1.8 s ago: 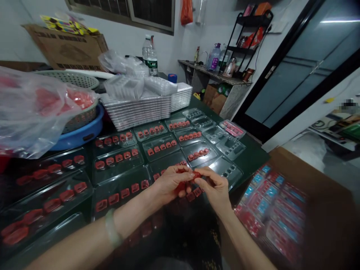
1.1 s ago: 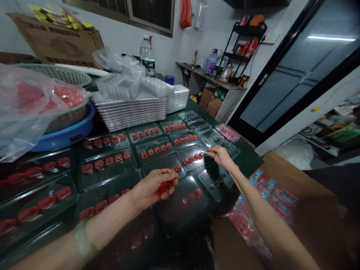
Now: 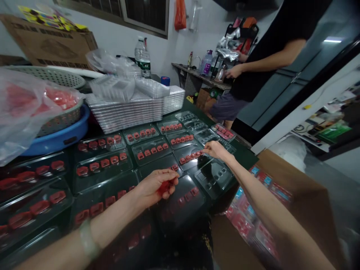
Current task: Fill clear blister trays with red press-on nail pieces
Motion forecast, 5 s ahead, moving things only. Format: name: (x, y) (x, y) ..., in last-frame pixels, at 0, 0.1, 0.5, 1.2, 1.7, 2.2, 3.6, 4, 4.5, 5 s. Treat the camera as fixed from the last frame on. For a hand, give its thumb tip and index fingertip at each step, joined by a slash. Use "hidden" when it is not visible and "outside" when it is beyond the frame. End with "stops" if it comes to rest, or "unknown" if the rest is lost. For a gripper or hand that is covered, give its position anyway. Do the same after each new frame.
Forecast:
first handful of red nail pieces: (165, 187) (169, 188) (172, 179) (174, 183) (176, 187) (178, 189) (181, 188) (187, 183) (192, 188) (191, 195)
red press-on nail piece: hidden hidden hidden hidden (190, 184) (193, 185) (209, 186) stops
left hand: (178, 174)/(178, 177) (181, 175)/(182, 178) (178, 165)/(183, 168) (180, 168)/(184, 171) (191, 184)/(189, 187) (193, 186)/(191, 188) (191, 177)/(192, 178) (190, 172)/(194, 175) (198, 178)/(200, 181) (203, 182)/(203, 183)
right hand: (204, 150)/(205, 151) (201, 152)/(204, 153) (203, 152)/(204, 152) (189, 185)/(185, 181) (193, 189)/(192, 185) (196, 188)/(198, 184) (210, 186)/(211, 188) (211, 185)/(211, 174) (202, 189)/(198, 182) (206, 192)/(204, 183)

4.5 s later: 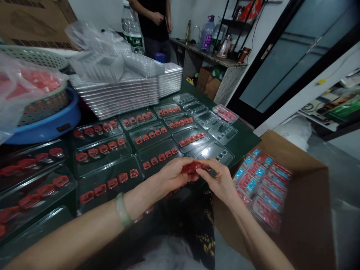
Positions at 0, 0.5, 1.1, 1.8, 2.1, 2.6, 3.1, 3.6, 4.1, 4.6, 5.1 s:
first handful of red nail pieces: (190, 169) (189, 175) (189, 175) (186, 174) (187, 173) (194, 179) (186, 172) (186, 169) (189, 174) (190, 174) (193, 176)
red press-on nail piece: (198, 165) (201, 166) (204, 173) (202, 165) (198, 171) (205, 172) (218, 158) (212, 162) stops
left hand: (196, 160)/(198, 162) (201, 163)/(201, 164) (204, 168)/(201, 172) (195, 162)/(194, 171) (200, 169)/(197, 175) (209, 171)/(208, 179) (191, 164)/(194, 160) (191, 162)/(193, 157) (202, 164)/(199, 163) (206, 168)/(202, 168) (205, 165)/(204, 170)
right hand: (200, 169)/(196, 163) (204, 173)/(202, 164) (208, 170)/(206, 172) (206, 166)/(206, 164) (203, 171)/(202, 170) (209, 179)/(209, 170) (220, 158)/(220, 156) (214, 163)/(211, 163) (202, 172)/(200, 162) (208, 169)/(208, 163) (208, 172)/(206, 167)

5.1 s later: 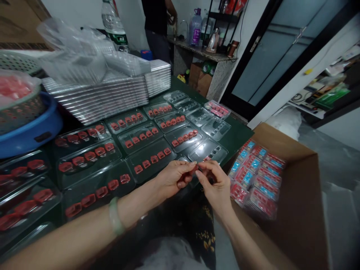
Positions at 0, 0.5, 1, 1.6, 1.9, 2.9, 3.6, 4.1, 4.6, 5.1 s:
first handful of red nail pieces: (185, 177) (188, 179) (182, 173) (180, 170) (181, 162) hidden hidden hidden (186, 175) (193, 181)
red press-on nail piece: (197, 167) (198, 172) (211, 153) stops
red press-on nail piece: hidden hidden hidden hidden hidden (195, 170) (198, 167) (195, 170) (198, 169) (205, 174)
left hand: (196, 164)/(196, 170) (201, 167)/(198, 177) (193, 162)/(195, 165) (189, 159)/(192, 162) (187, 152)/(196, 155) (198, 170)/(203, 174) (197, 165)/(201, 161) (194, 168)/(200, 172) (201, 169)/(204, 169) (209, 173)/(209, 180)
right hand: (200, 172)/(198, 166) (202, 177)/(200, 171) (214, 154)/(212, 153) (211, 154)/(211, 156) (213, 154)/(211, 145) (197, 173)/(194, 171) (202, 171)/(200, 172) (198, 171)/(197, 173) (203, 174)/(203, 163) (211, 174)/(209, 170)

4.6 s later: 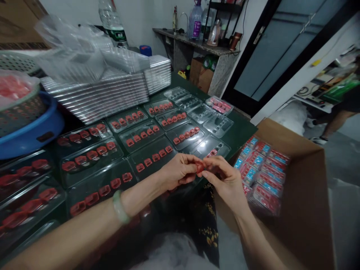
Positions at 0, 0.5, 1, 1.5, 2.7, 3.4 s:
first handful of red nail pieces: (188, 173) (195, 179) (183, 167) (187, 161) hidden hidden
red press-on nail piece: (200, 167) (208, 172) (218, 147) stops
left hand: (203, 167)/(206, 167) (212, 171)/(211, 178) (194, 157)/(199, 162) (189, 149)/(197, 153) (206, 163)/(203, 164) (210, 159)/(211, 163)
right hand: (206, 173)/(205, 162) (214, 173)/(212, 168) (220, 147)/(218, 146) (217, 148)/(213, 149) (205, 163)/(204, 164) (216, 165)/(212, 161)

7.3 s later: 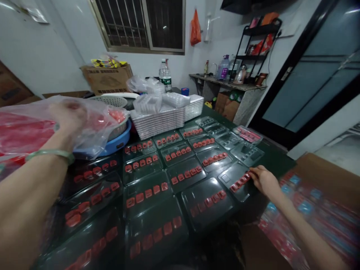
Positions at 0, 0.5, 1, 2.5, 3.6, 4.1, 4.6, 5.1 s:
second handful of red nail pieces: hidden hidden hidden (229, 189) (229, 196) (223, 172) (223, 166) (227, 166)
red press-on nail piece: hidden hidden hidden (246, 186) (248, 187) (246, 155) (242, 156) (246, 154)
right hand: (250, 172)/(248, 172) (252, 172)/(249, 170) (252, 170)/(248, 166) (252, 185)/(252, 189) (254, 191)/(251, 184) (247, 153)/(248, 155) (242, 155)/(244, 158) (240, 163)/(237, 161)

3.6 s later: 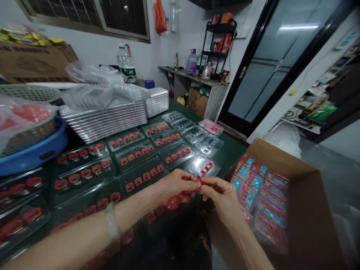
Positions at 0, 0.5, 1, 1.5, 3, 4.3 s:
second handful of red nail pieces: (179, 199) (180, 171) (182, 165) (186, 164) (179, 170) (177, 172)
red press-on nail piece: (199, 184) (207, 149) stops
left hand: (201, 183)/(199, 189) (190, 159)/(193, 165) (190, 150)/(194, 157) (192, 149)/(197, 155) (196, 160)/(196, 159) (191, 162)/(192, 161)
right hand: (204, 187)/(203, 180) (208, 148)/(209, 149) (204, 149)/(207, 152) (198, 159)/(196, 157) (196, 159)/(194, 158) (193, 162)/(194, 161)

